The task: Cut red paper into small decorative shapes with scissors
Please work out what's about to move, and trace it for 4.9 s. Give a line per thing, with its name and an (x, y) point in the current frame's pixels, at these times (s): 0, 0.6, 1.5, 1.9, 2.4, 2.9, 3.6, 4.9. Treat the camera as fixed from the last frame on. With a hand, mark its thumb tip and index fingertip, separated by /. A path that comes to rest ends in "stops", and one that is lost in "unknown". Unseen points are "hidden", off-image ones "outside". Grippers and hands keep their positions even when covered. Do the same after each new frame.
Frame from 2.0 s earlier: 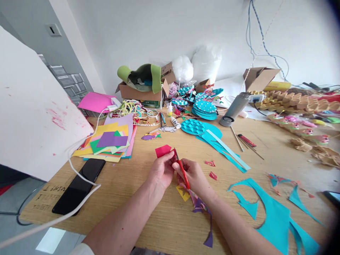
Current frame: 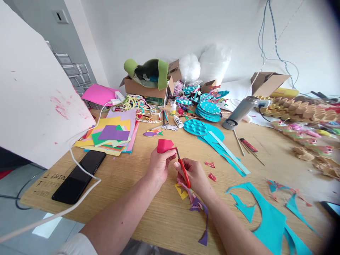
piece of red paper: (165, 146) (167, 143) (169, 142) (169, 142) (170, 142) (172, 141) (172, 140) (176, 142)

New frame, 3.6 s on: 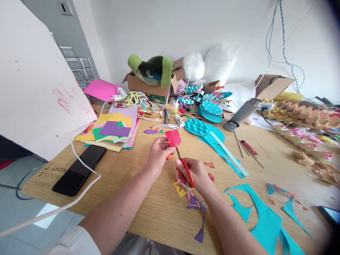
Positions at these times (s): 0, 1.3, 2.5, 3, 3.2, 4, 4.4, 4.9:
piece of red paper: (173, 138) (177, 140) (182, 142) (184, 145) (184, 144) (186, 148) stops

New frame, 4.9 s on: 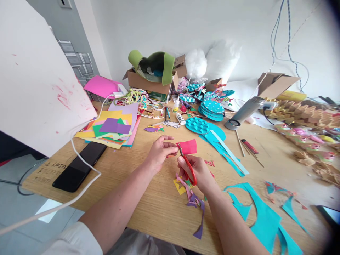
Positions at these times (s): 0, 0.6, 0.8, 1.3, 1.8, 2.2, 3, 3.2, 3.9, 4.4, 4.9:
piece of red paper: (188, 147) (189, 150) (190, 149) (188, 152) (187, 152) (186, 152) (185, 152) (185, 152) (184, 152) stops

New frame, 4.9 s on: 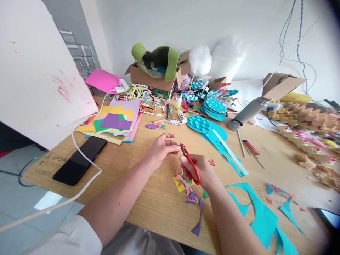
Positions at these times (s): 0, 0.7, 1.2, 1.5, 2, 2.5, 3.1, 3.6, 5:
red-handled scissors: (190, 161) (190, 162) (190, 162) (190, 162) (190, 163) (190, 163) (196, 153) (200, 152) (209, 149)
piece of red paper: (183, 149) (181, 152) (179, 152) (179, 152) (178, 153) (176, 155) (175, 155) (180, 152) (187, 147)
left hand: (181, 148)/(176, 137) (181, 148)/(176, 137) (181, 148)/(176, 137) (181, 147)/(175, 137) (181, 147)/(175, 137) (181, 147)/(176, 137) (181, 146)/(174, 136) (176, 146)/(172, 137) (168, 129)/(173, 138)
right hand: (176, 159)/(184, 169) (176, 159)/(184, 171) (176, 158)/(184, 170) (176, 159)/(184, 171) (176, 159)/(185, 171) (177, 160)/(185, 171) (180, 154)/(188, 154) (186, 152)/(193, 152) (197, 147)/(202, 148)

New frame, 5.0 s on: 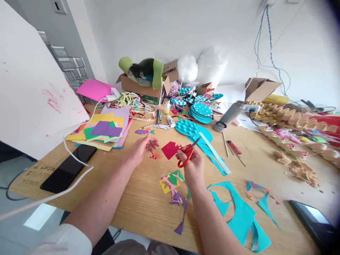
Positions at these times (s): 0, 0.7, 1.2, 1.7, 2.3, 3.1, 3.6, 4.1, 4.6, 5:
red-handled scissors: (189, 152) (183, 152) (192, 151) (179, 163) (183, 159) (186, 157) (183, 158) (180, 164) (174, 166) (173, 168)
piece of red paper: (170, 150) (165, 154) (164, 153) (159, 148) (168, 151) (171, 168) (171, 154) (161, 147) (163, 150) (162, 152)
left hand: (152, 135)/(159, 142) (169, 155)/(168, 154) (168, 155)/(167, 152) (162, 147)/(160, 146) (170, 154)/(170, 155) (170, 169)/(169, 164) (171, 158)/(168, 154) (167, 152)/(166, 150) (168, 153)/(166, 151) (169, 154)/(167, 153)
right hand: (178, 150)/(183, 151) (171, 152)/(176, 153) (184, 145)/(183, 151) (168, 160)/(175, 168) (170, 160)/(175, 159) (173, 161)/(179, 158) (171, 161)/(177, 158) (172, 160)/(174, 167) (164, 166)/(170, 172) (163, 167)/(170, 173)

